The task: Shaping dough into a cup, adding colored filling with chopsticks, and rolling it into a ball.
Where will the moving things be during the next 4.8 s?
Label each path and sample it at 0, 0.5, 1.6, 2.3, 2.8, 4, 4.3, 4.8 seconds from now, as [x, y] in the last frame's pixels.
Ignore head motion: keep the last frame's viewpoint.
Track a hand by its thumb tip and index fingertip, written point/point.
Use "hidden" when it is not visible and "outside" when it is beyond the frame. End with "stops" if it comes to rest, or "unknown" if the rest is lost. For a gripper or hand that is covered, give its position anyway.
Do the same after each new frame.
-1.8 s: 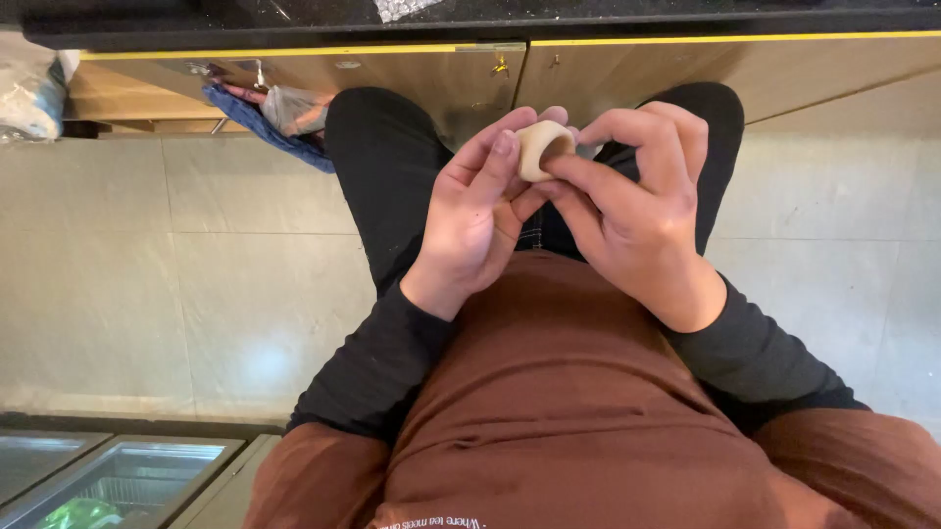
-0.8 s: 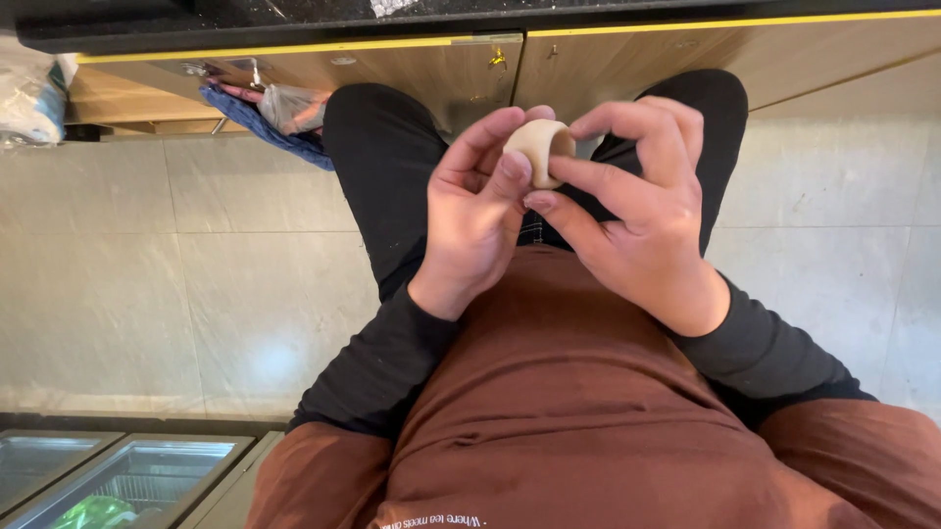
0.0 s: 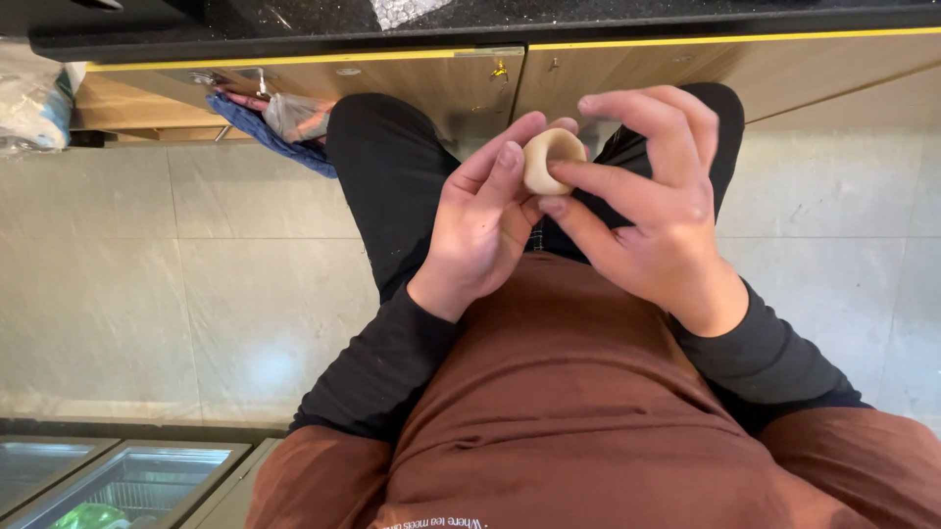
beige dough cup: [554, 162] [558, 163] [538, 159] [552, 160] [560, 153] [545, 199] [544, 201] [559, 193]
left hand: [512, 153]/[540, 121] [517, 161]/[541, 116] [504, 154]/[520, 116] [514, 149]/[553, 100] [530, 160]/[545, 121] [544, 204]/[569, 164] [544, 206]/[582, 146] [538, 199]/[575, 153]
right hand: [545, 178]/[554, 167] [539, 190]/[560, 158] [527, 205]/[538, 164] [527, 181]/[551, 117] [548, 167]/[575, 109] [533, 211]/[552, 172] [537, 211]/[559, 174] [548, 218]/[574, 160]

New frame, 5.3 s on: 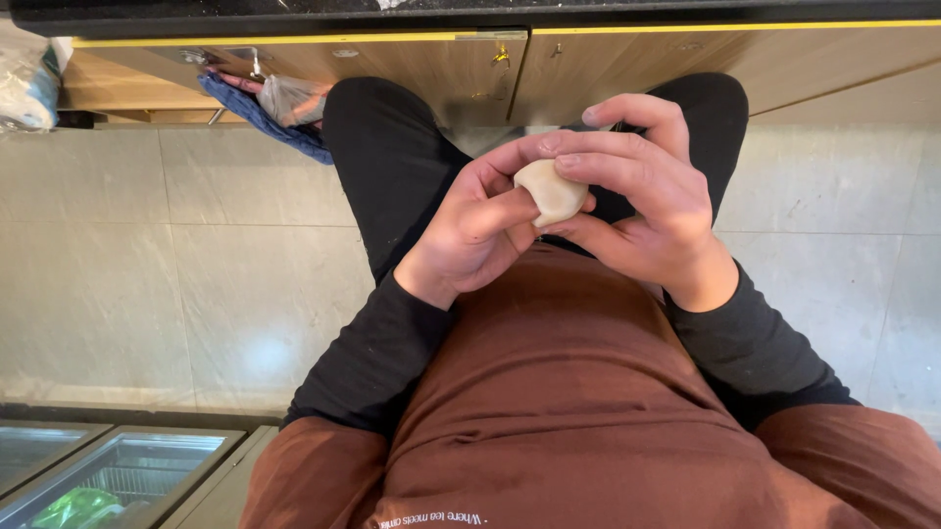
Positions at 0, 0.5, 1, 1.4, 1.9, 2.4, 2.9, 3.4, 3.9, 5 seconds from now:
beige dough cup: [551, 191] [554, 186] [573, 156] [558, 150] [566, 178] [566, 170] [533, 138] [556, 143] [559, 135] [563, 139]
left hand: [550, 194]/[572, 148] [540, 185]/[561, 128] [533, 174]/[542, 146] [532, 164]/[552, 157] [534, 169]/[589, 175] [530, 159]/[576, 160] [490, 130]/[519, 106] [526, 153]/[531, 110] [522, 140]/[538, 107] [538, 165]/[543, 101]
right hand: [542, 213]/[561, 162] [544, 210]/[571, 156] [562, 191]/[602, 106] [561, 178]/[584, 129] [573, 204]/[585, 145] [541, 195]/[554, 134] [544, 192]/[573, 145] [566, 155]/[566, 152] [568, 158]/[565, 136] [558, 167]/[575, 146]

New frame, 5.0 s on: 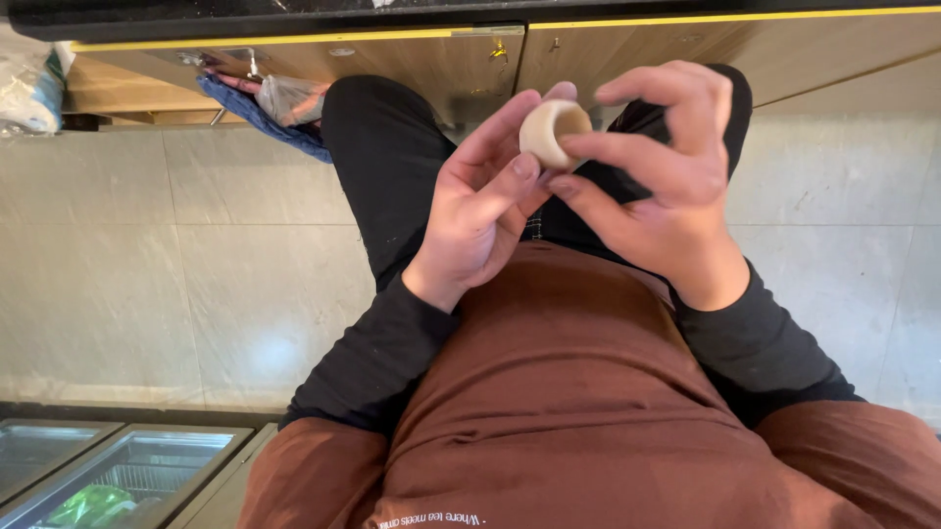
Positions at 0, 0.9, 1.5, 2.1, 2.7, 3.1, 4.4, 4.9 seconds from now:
left hand: [530, 163]/[535, 97] [520, 144]/[537, 109] [501, 132]/[527, 111] [510, 128]/[552, 99] [522, 153]/[533, 101] [512, 137]/[547, 91] [521, 128]/[532, 90] [522, 131]/[537, 92]
right hand: [549, 164]/[566, 143] [533, 157]/[549, 141] [544, 151]/[548, 150] [541, 156]/[552, 145] [542, 183]/[546, 152] [541, 169]/[552, 145] [533, 157]/[547, 145] [534, 160]/[547, 145]

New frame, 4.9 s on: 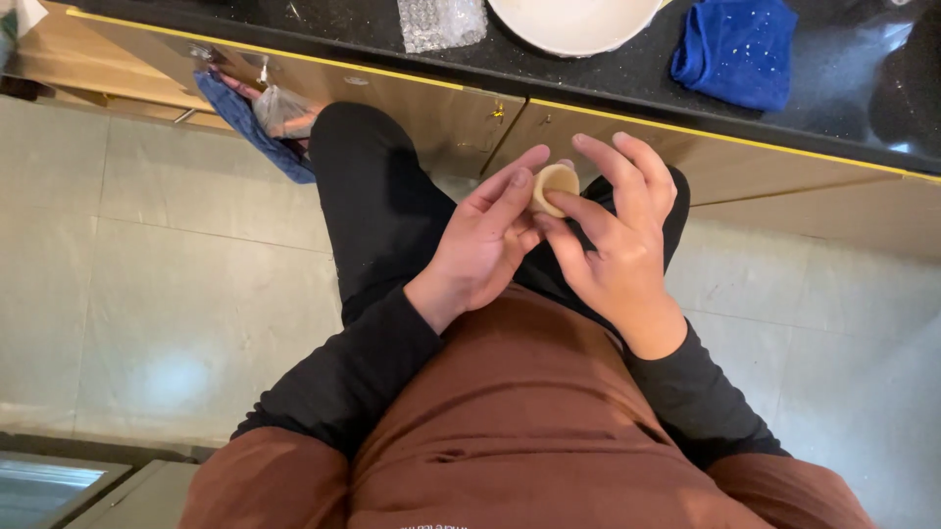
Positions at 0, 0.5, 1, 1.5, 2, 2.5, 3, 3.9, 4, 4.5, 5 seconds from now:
beige dough cup: [554, 190] [556, 191] [551, 186] [550, 180] outside outside outside stops
left hand: [524, 182]/[538, 153] [525, 187]/[541, 151] [518, 172]/[547, 149] [517, 176]/[543, 148] [503, 176]/[515, 162] [499, 166]/[511, 161] [498, 167]/[510, 168] [498, 167]/[510, 169] stops
right hand: [540, 205]/[553, 195] [542, 205]/[552, 196] [545, 196]/[547, 192] [525, 204]/[578, 148] [595, 24]/outside [581, 15]/outside [572, 20]/outside outside outside [587, 22]/outside [565, 31]/outside

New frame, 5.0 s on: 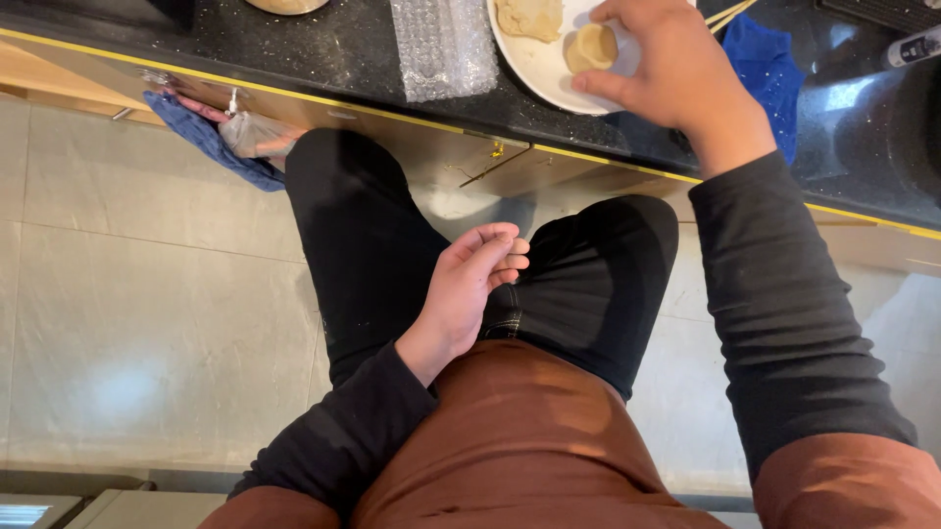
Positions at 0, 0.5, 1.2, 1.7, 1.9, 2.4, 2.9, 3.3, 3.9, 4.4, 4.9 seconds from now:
beige dough cup: [591, 50] [588, 51] [554, 246] [565, 270] [580, 284] [574, 279] [574, 284] [576, 286] [593, 316] [596, 312] [544, 261]
left hand: [509, 236]/[516, 233] [506, 235]/[515, 232] [539, 261]/[533, 216] [552, 283]/[551, 236] [568, 303]/[565, 250] [561, 301]/[551, 247] [561, 305]/[553, 249] [561, 300]/[549, 247] [591, 346]/[579, 282] [586, 351]/[571, 276] [524, 271]/[530, 229]
right hand: [578, 85]/[594, 27] [581, 84]/[585, 26] [538, 268]/[561, 221] [655, 265]/[652, 283] [668, 263]/[655, 284] [664, 284]/[637, 292] [621, 280]/[612, 257] [604, 269]/[603, 260] [591, 306]/[616, 285] [599, 293]/[625, 281] [578, 322]/[591, 295]

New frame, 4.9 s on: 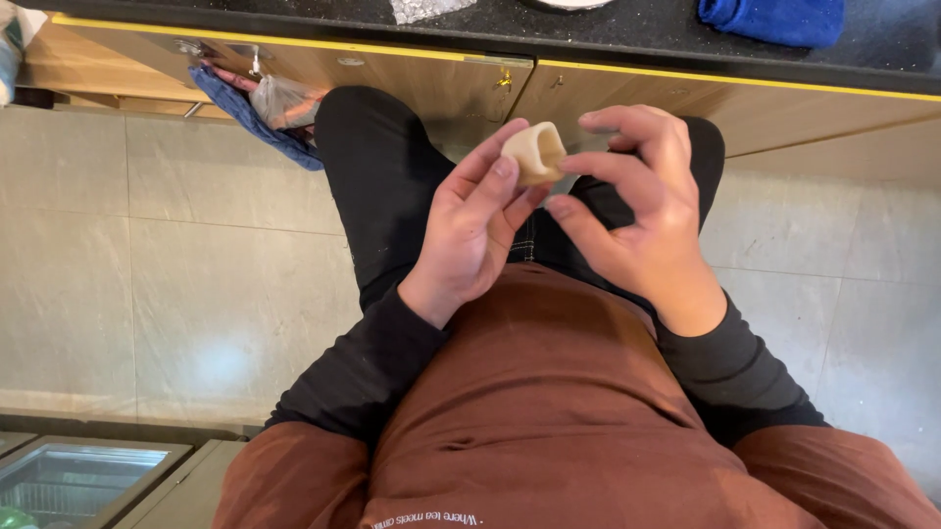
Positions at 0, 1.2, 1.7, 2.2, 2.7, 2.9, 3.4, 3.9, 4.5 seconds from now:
beige dough cup: [534, 154] [554, 184] [561, 191] [560, 185] [543, 164] [554, 174] [556, 181] [523, 172] [527, 176]
left hand: [511, 164]/[521, 126] [571, 222]/[535, 176] [573, 223]/[548, 188] [569, 217]/[543, 182] [503, 158]/[532, 139] [509, 161]/[542, 146] [529, 179]/[555, 153] [522, 174]/[537, 134] [527, 174]/[535, 139]
right hand: [551, 188]/[565, 162] [601, 189]/[583, 171] [594, 199]/[580, 190] [603, 184]/[597, 188] [567, 190]/[588, 119] [539, 207]/[575, 124] [529, 187]/[559, 142] [553, 201]/[569, 140] [583, 171]/[579, 126]

